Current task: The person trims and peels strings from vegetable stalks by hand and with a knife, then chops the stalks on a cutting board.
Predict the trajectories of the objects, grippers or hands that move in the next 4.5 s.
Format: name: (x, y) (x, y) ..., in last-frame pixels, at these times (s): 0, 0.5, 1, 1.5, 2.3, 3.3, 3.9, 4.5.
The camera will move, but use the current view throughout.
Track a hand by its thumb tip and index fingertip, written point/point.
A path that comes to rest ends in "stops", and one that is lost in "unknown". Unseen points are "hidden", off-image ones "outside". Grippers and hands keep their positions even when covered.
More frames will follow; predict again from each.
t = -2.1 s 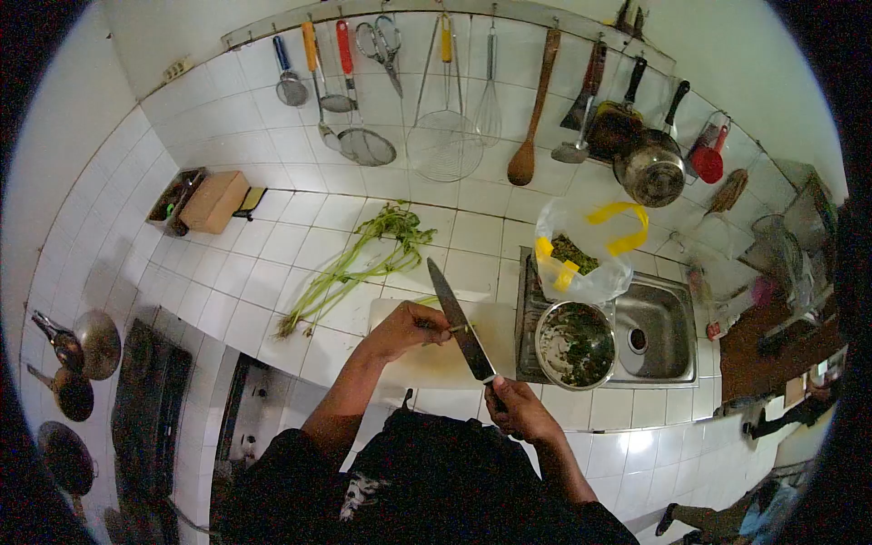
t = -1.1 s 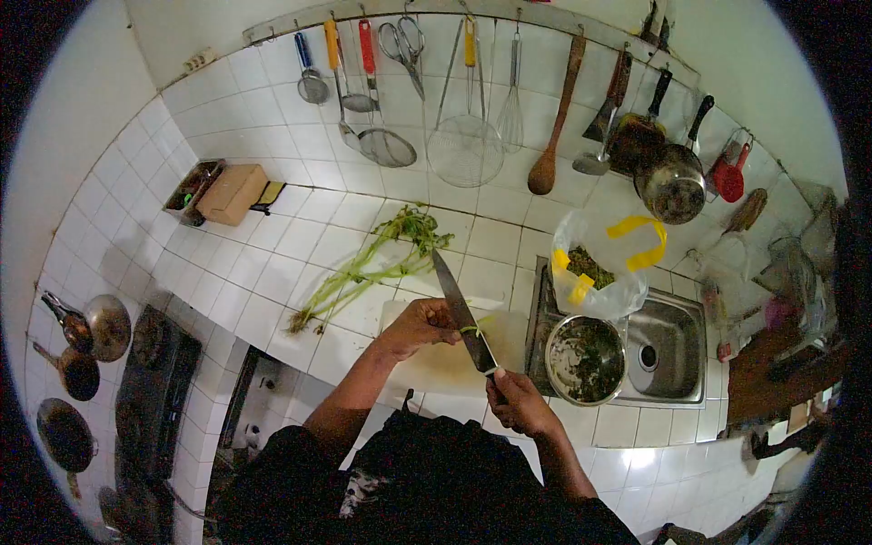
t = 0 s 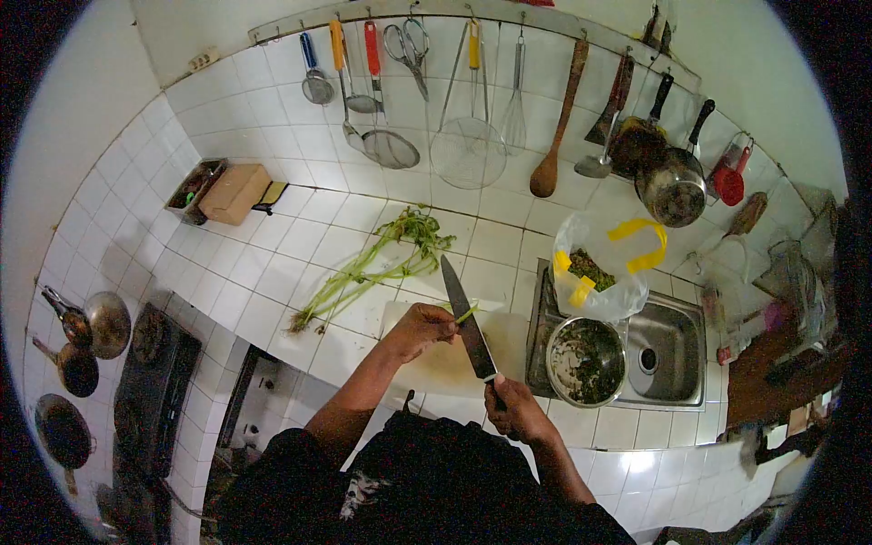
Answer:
large kitchen knife with black handle: (471, 335) (463, 342) (461, 344) (463, 343) (515, 344) (501, 351) (497, 357) (491, 362)
short pale green stalk pieces: (463, 316) (459, 309) (465, 309) (464, 304) (451, 303) (450, 306) (446, 309) (427, 314)
left hand: (453, 327)/(455, 328) (451, 326)/(450, 332) (452, 323)/(453, 322) (454, 310)/(451, 316) (441, 298)/(436, 302) (440, 311)/(431, 309) (438, 321)/(435, 308) (418, 324)/(413, 311)
right hand: (498, 375)/(493, 400) (491, 374)/(487, 402) (488, 376)/(482, 402) (488, 373)/(484, 399) (530, 370)/(523, 397) (517, 378)/(512, 401) (513, 382)/(509, 406) (505, 385)/(502, 408)

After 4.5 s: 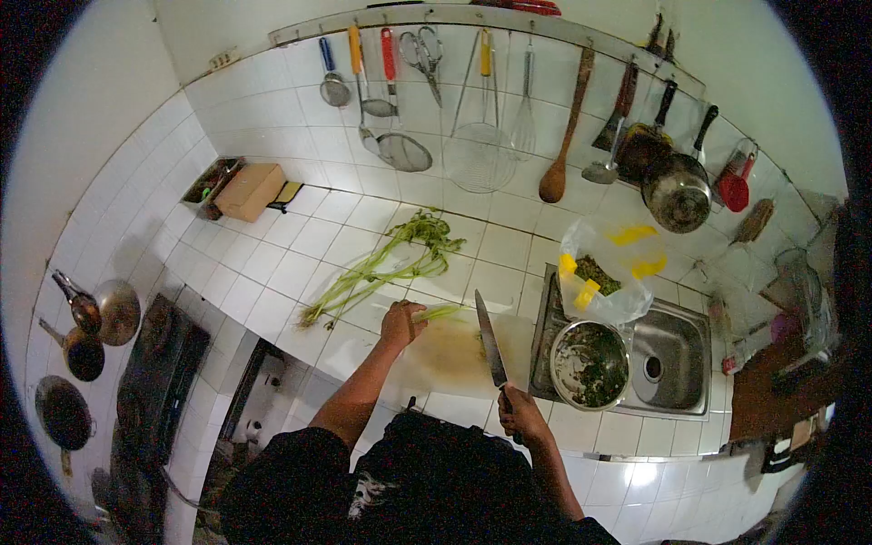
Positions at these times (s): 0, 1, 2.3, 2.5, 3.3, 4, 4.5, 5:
large kitchen knife with black handle: (495, 360) (442, 346) (473, 347) (474, 352) (467, 354) (474, 360) (470, 358) (464, 343)
short pale green stalk pieces: (435, 313) (433, 312) (433, 312) (441, 310) (383, 307) (378, 319) stops
long thin green stalk: hidden hidden (389, 319) (384, 304) (384, 304) (396, 313) (413, 307) (412, 322)
left hand: (425, 322)/(421, 309) (361, 324)/(359, 322) (428, 350)/(428, 340) (432, 316)/(430, 303) (377, 322)/(373, 318) (406, 328)/(403, 327) (403, 363)/(402, 357) (413, 371)/(410, 366)
right hand: (507, 383)/(504, 405) (459, 367)/(458, 389) (481, 368)/(486, 382) (480, 373)/(484, 386) (473, 375)/(475, 388) (481, 383)/(483, 396) (478, 383)/(480, 397) (467, 368)/(466, 385)

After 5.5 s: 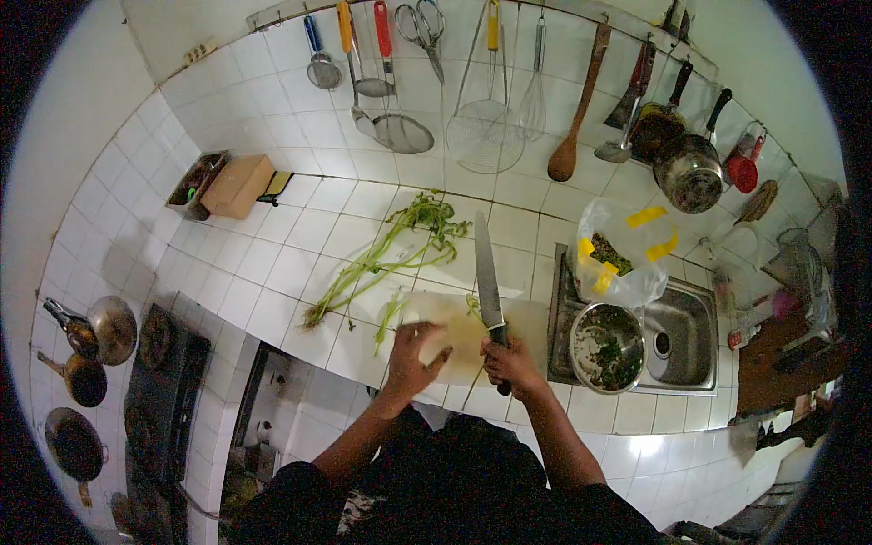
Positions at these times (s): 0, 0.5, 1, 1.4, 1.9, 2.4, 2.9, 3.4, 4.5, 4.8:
large kitchen knife with black handle: (490, 300) (530, 306) (555, 317) (541, 315) (562, 325) (638, 330) (607, 323) (600, 313) (479, 289) (478, 354)
long thin green stalk: (484, 360) (523, 361) (548, 358) (544, 355) (561, 379) (604, 403) (593, 386) (588, 372) (455, 313) (426, 323)
left hand: (447, 349)/(441, 326) (456, 331)/(458, 332) (472, 340)/(472, 307) (482, 336)/(488, 326) (446, 315)/(448, 320) (437, 284)/(432, 289) (475, 280)/(475, 273) (487, 301)/(483, 296) (434, 334)/(438, 330) (410, 362)/(407, 358)
right hand: (484, 342)/(488, 351) (520, 355)/(525, 367) (549, 362)/(553, 367) (536, 368)/(538, 374) (555, 376)/(562, 382) (610, 391)/(614, 383) (586, 385)/(592, 389) (582, 371)/(588, 375) (473, 326)/(478, 335) (480, 371)/(483, 389)

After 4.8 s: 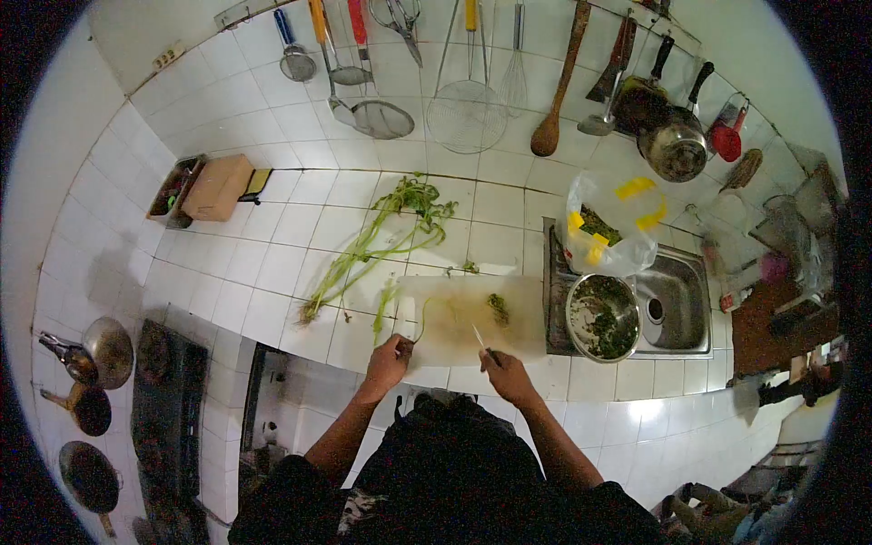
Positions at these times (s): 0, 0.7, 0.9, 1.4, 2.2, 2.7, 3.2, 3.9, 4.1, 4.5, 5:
large kitchen knife with black handle: (478, 334) (456, 355) (456, 356) (457, 355) (478, 354) (470, 351) (462, 347) (467, 356) (466, 358) (457, 362) (446, 369)
long thin green stalk: (424, 308) (430, 314) (431, 315) (432, 310) (441, 292) (432, 301) (438, 304) (434, 294) (434, 297) stops
left hand: (411, 348)/(407, 344) (411, 361)/(408, 356) (412, 362)/(409, 356) (405, 357)/(401, 353) (440, 313)/(436, 296) (427, 332)/(424, 324) (433, 328)/(430, 321) (431, 322)/(425, 315) (425, 336)/(417, 328) (423, 334)/(417, 329) (412, 352)/(409, 346)
right hand: (482, 351)/(487, 368) (461, 369)/(473, 379) (460, 369)/(471, 380) (463, 371)/(471, 381) (490, 375)/(491, 393) (481, 371)/(487, 384) (472, 360)/(481, 373) (477, 378)/(485, 387) (478, 379)/(484, 392) (469, 379)/(477, 393) (453, 385)/(464, 393)

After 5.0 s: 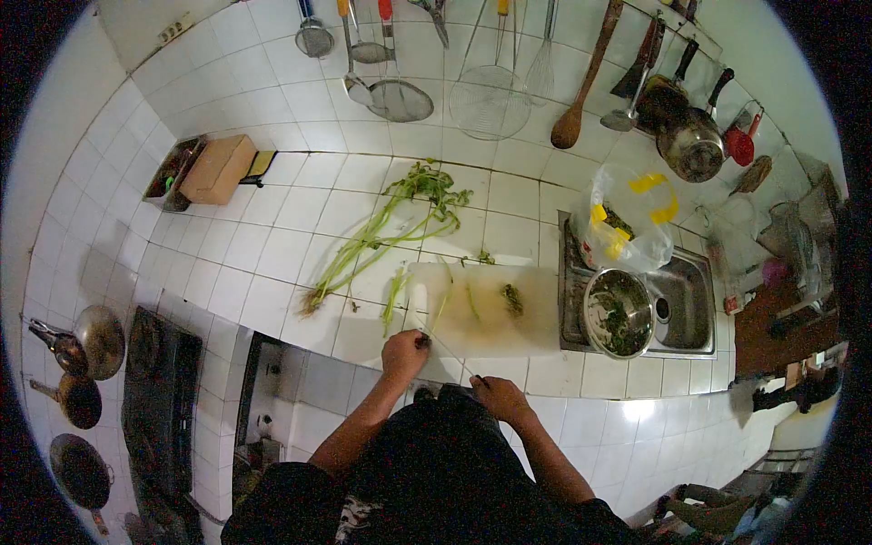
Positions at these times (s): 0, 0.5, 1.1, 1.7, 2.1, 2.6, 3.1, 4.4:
large kitchen knife with black handle: (463, 364) (458, 361) (462, 366) (489, 351) (523, 362) (534, 362) (531, 359) (531, 352)
thin cut stalk segment: (471, 301) (471, 301) (471, 301) (471, 301) (474, 307) (482, 308) stops
left hand: (426, 345)/(423, 339) (428, 343)/(424, 336) (427, 341)/(424, 336) (452, 334)/(450, 330) (483, 334)/(485, 325) (498, 330)/(499, 322) (498, 330)/(499, 320) (498, 321)/(497, 313)
right hand: (472, 381)/(481, 389) (468, 371)/(477, 384) (472, 383)/(481, 390) (494, 364)/(498, 376) (528, 381)/(526, 392) (540, 379)/(539, 395) (541, 373)/(541, 388) (542, 367)/(542, 378)

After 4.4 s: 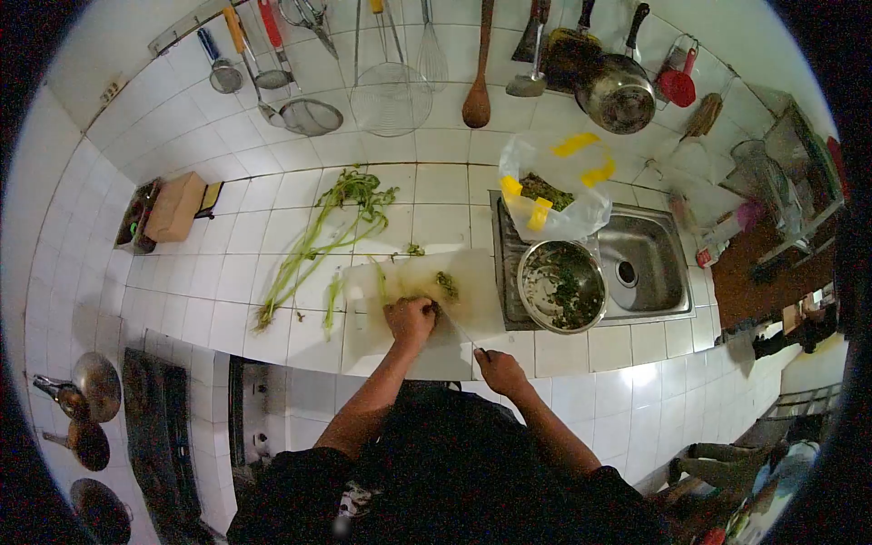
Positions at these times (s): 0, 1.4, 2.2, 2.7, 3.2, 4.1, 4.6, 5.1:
large kitchen knife with black handle: (466, 338) (466, 341) (464, 336) (461, 338) (463, 339) (456, 324) (463, 329) (425, 313)
left hand: (430, 310)/(428, 304) (430, 316)/(427, 309) (432, 313)/(430, 306) (430, 312)/(427, 303) (431, 310)/(428, 304) (414, 302)/(405, 292) (394, 317)/(388, 311) (376, 322)/(386, 330)
right hand: (478, 351)/(485, 363) (477, 357)/(487, 367) (478, 351)/(487, 365) (472, 353)/(481, 367) (476, 354)/(484, 366) (471, 339)/(479, 353) (479, 352)/(482, 366) (439, 339)/(444, 361)

